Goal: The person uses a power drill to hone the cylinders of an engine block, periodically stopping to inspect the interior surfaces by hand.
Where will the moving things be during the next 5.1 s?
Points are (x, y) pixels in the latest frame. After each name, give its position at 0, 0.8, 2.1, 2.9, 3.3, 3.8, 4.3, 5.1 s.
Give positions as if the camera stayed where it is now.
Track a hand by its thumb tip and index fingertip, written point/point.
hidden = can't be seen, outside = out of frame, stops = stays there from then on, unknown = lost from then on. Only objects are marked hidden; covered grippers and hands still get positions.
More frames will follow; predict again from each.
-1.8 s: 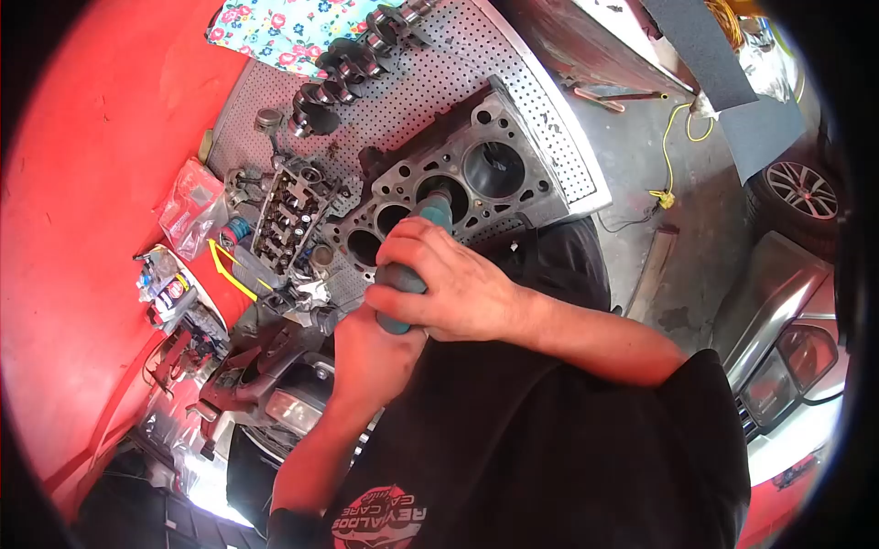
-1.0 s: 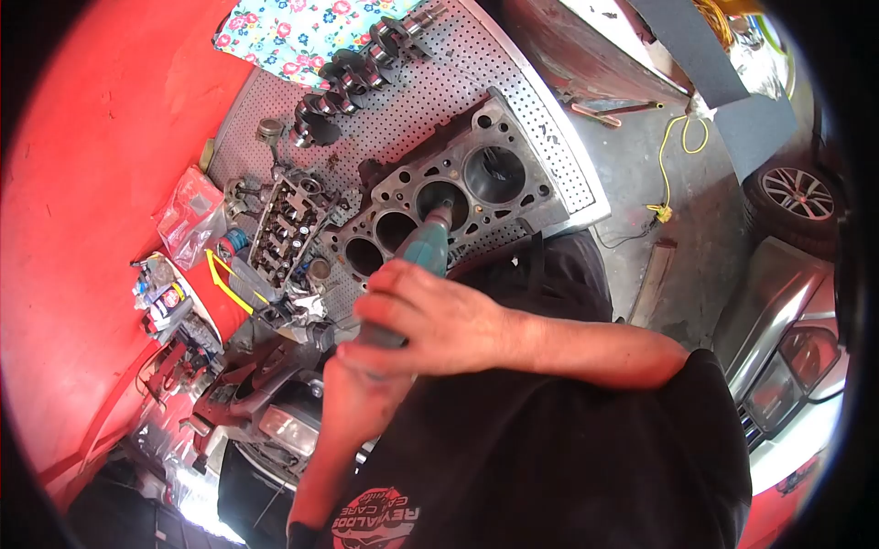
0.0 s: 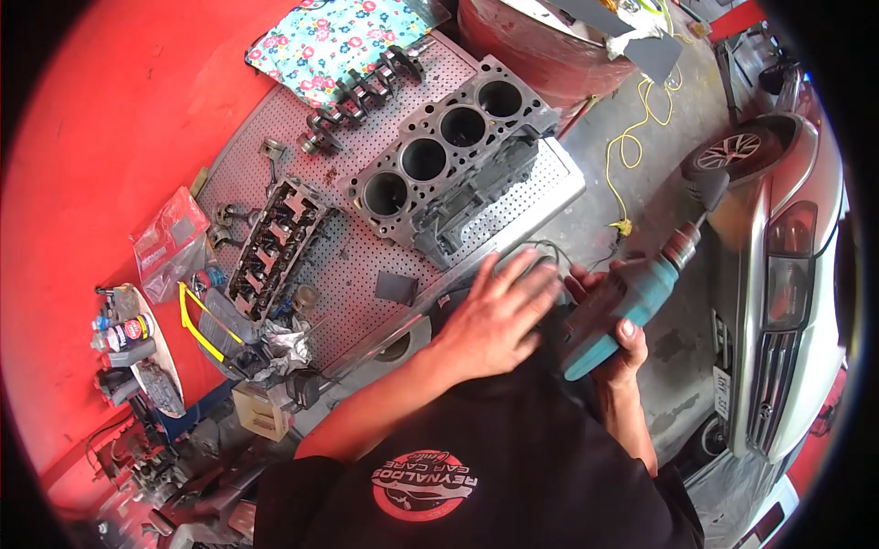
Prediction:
teal power drill with sanding attachment: (635, 298) (693, 309) (630, 282) (660, 350) (650, 355) (615, 329) (608, 328) (612, 322)
left hand: (534, 334)/(550, 275) (476, 137)/(455, 132) (464, 173)/(458, 148) (402, 270)/(400, 221) (394, 200)/(416, 176) (390, 193)/(413, 170) (379, 181)/(414, 169) (421, 201)/(417, 183)
right hand: (626, 324)/(614, 258) (699, 317)/(678, 290) (633, 289)/(614, 263) (662, 366)/(645, 324) (651, 365)/(639, 332) (612, 335)/(602, 312) (606, 332)/(598, 312) (606, 329)/(604, 301)

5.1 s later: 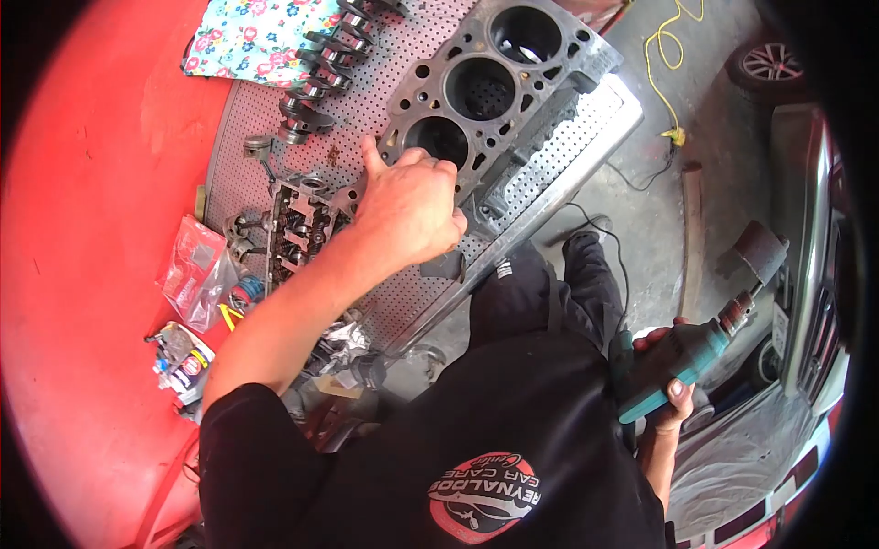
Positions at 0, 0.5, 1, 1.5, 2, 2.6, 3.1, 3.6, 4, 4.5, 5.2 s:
teal power drill with sanding attachment: (683, 358) (706, 336) (750, 237) (787, 194) (754, 285) (473, 368) (360, 421) (327, 373) (327, 339) (334, 316) (362, 290)
left hand: (444, 215)/(433, 184) (506, 183)/(464, 161) (494, 133)/(471, 151) (421, 142)/(334, 137) (397, 156)/(345, 116) (493, 414)/(455, 376) (426, 495)/(389, 445) (385, 460)/(378, 444) (364, 432)/(361, 420) (365, 402)/(360, 397) (393, 366)/(384, 363)
right hand: (673, 382)/(678, 313) (700, 367)/(695, 281) (758, 274)/(714, 197) (803, 221)/(757, 150) (758, 317)/(730, 238) (462, 428)/(434, 346) (449, 452)/(376, 452) (349, 371)/(275, 369) (345, 338)/(273, 314) (357, 316)/(286, 286) (371, 291)/(316, 261)

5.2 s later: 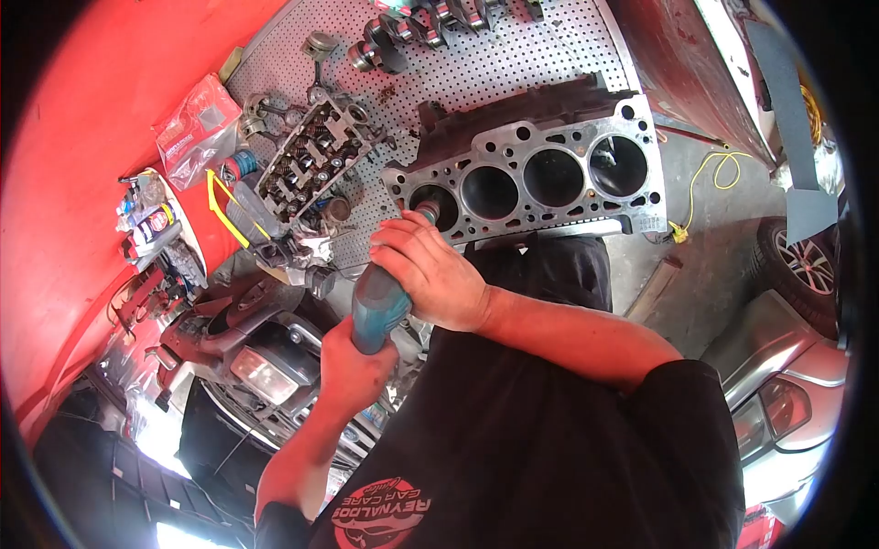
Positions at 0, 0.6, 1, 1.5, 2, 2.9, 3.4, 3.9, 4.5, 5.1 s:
teal power drill with sanding attachment: (389, 277) (410, 264) (407, 245) (388, 267) (367, 309) (374, 304) (390, 285) (394, 261) (405, 245) (376, 267)
left hand: (387, 339)/(378, 331) (412, 312)/(396, 293) (410, 298)/(399, 289) (394, 325)/(383, 305) (377, 376)/(370, 361) (381, 370)/(372, 360) (398, 348)/(389, 334) (400, 320)/(393, 313) (393, 301)/(388, 289) (369, 308)/(369, 302)
right hand: (396, 283)/(371, 251) (414, 280)/(382, 229) (419, 262)/(390, 206) (408, 286)/(360, 233) (374, 317)/(326, 304) (378, 312)/(336, 300) (398, 296)/(357, 275) (406, 273)/(369, 229) (508, 255)/(505, 219) (384, 276)/(397, 242)

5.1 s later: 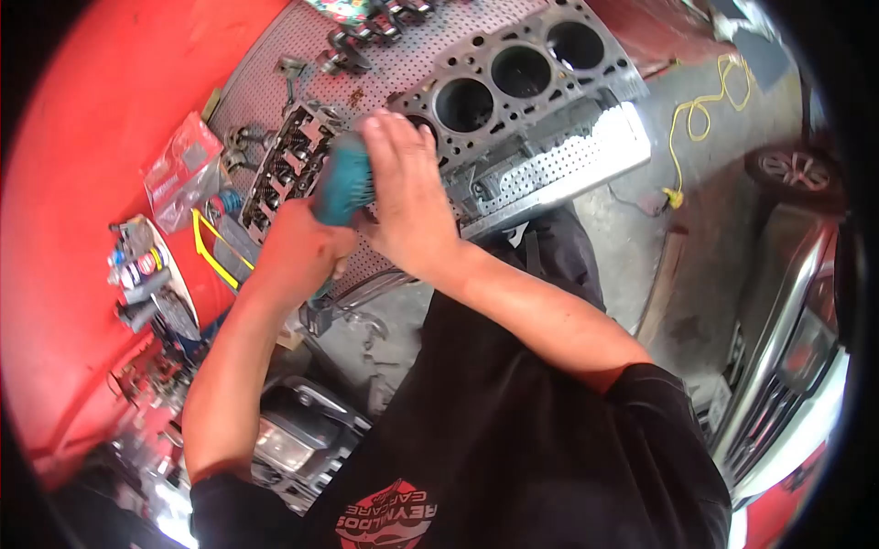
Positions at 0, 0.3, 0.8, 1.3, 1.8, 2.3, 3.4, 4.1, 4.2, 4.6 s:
teal power drill with sanding attachment: (349, 180) (317, 200) (283, 195) (319, 177) (344, 177) (360, 157) (363, 152) (327, 159) (318, 163) (305, 163)
left hand: (347, 241)/(347, 238) (303, 284)/(312, 268) (264, 311)/(273, 276) (294, 274)/(306, 261) (323, 268)/(328, 252) (340, 231)/(344, 224) (344, 231)/(346, 226) (294, 267)/(305, 256) (287, 284)/(295, 251) (274, 292)/(281, 246)
right hand: (362, 204)/(366, 122) (321, 213)/(309, 144) (279, 228)/(256, 149) (315, 209)/(313, 135) (349, 193)/(348, 130) (368, 172)/(371, 107) (369, 169)/(372, 103) (316, 193)/(300, 113) (309, 194)/(288, 114) (289, 191)/(273, 106)

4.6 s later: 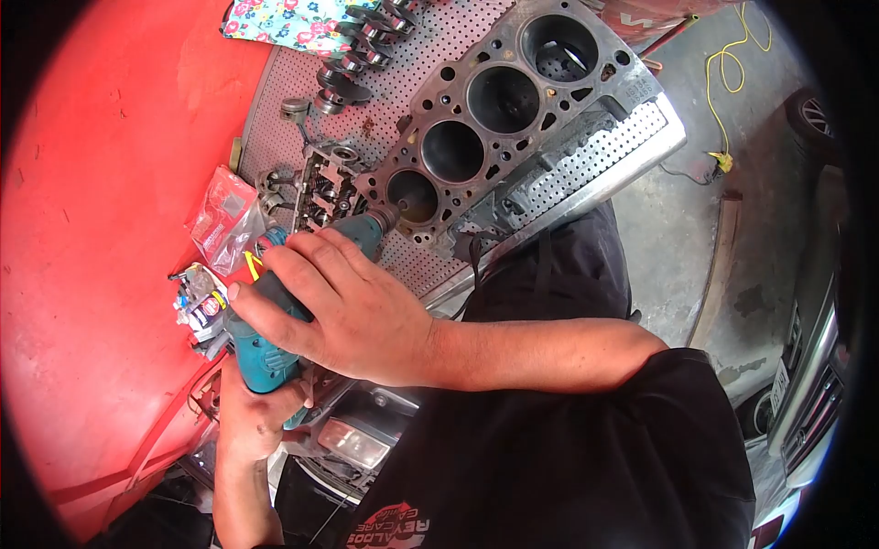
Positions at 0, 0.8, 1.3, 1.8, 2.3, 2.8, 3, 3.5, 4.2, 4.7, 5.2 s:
teal power drill with sanding attachment: (295, 291) (335, 265) (349, 251) (364, 241) (370, 231) (345, 248) (336, 258) (315, 283) (314, 290) (335, 272) (359, 257)
left hand: (301, 392)/(301, 348) (336, 344)/(340, 337) (353, 321)/(356, 312) (368, 307)/(366, 303) (371, 296)/(368, 293) (351, 319)/(355, 312) (339, 333)/(344, 326) (322, 361)/(325, 353) (323, 369)/(327, 360) (346, 353)/(346, 340) (368, 325)/(366, 319)
right hand: (286, 330)/(240, 286) (337, 282)/(292, 242) (354, 263)/(316, 218) (373, 244)/(342, 204) (382, 235)/(351, 191) (353, 256)/(316, 217) (341, 266)/(300, 233) (312, 300)/(266, 272) (308, 308)/(261, 281) (332, 287)/(292, 254) (364, 262)/(327, 231)

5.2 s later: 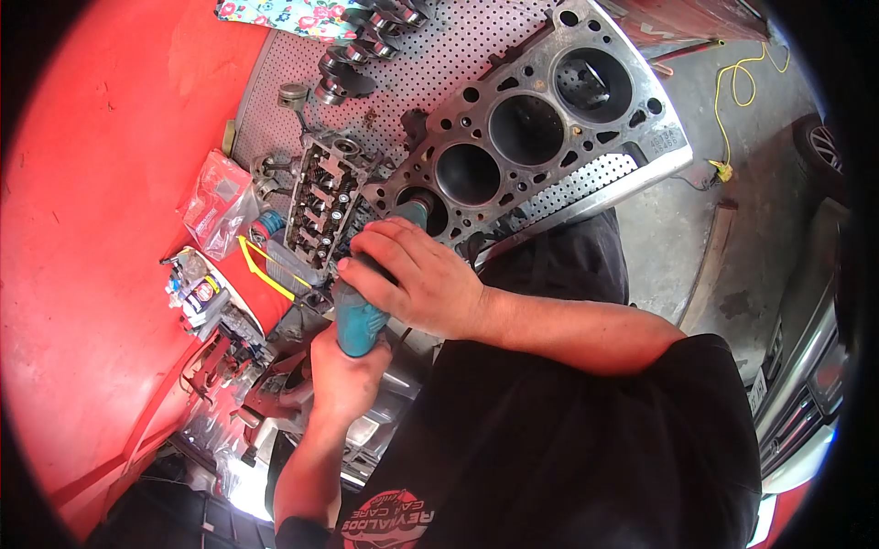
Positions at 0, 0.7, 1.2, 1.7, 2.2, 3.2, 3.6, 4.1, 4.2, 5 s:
teal power drill with sanding attachment: (372, 280) (384, 258) (385, 251) (368, 285) (342, 324) (355, 314) (367, 296) (377, 277) (378, 274) (386, 260)
left hand: (379, 341)/(376, 335) (391, 313)/(386, 310) (390, 308)/(385, 305) (378, 343)/(373, 339) (356, 385)/(357, 376) (369, 374)/(364, 358) (381, 358)/(376, 343) (388, 333)/(384, 327) (390, 330)/(386, 320) (399, 314)/(394, 305)
right hand: (378, 286)/(346, 264) (395, 261)/(367, 228) (396, 257)/(370, 221) (376, 292)/(342, 260) (348, 335)/(301, 314) (355, 318)/(314, 297) (367, 303)/(330, 279) (388, 284)/(344, 252) (392, 280)/(347, 247) (394, 267)/(359, 229)

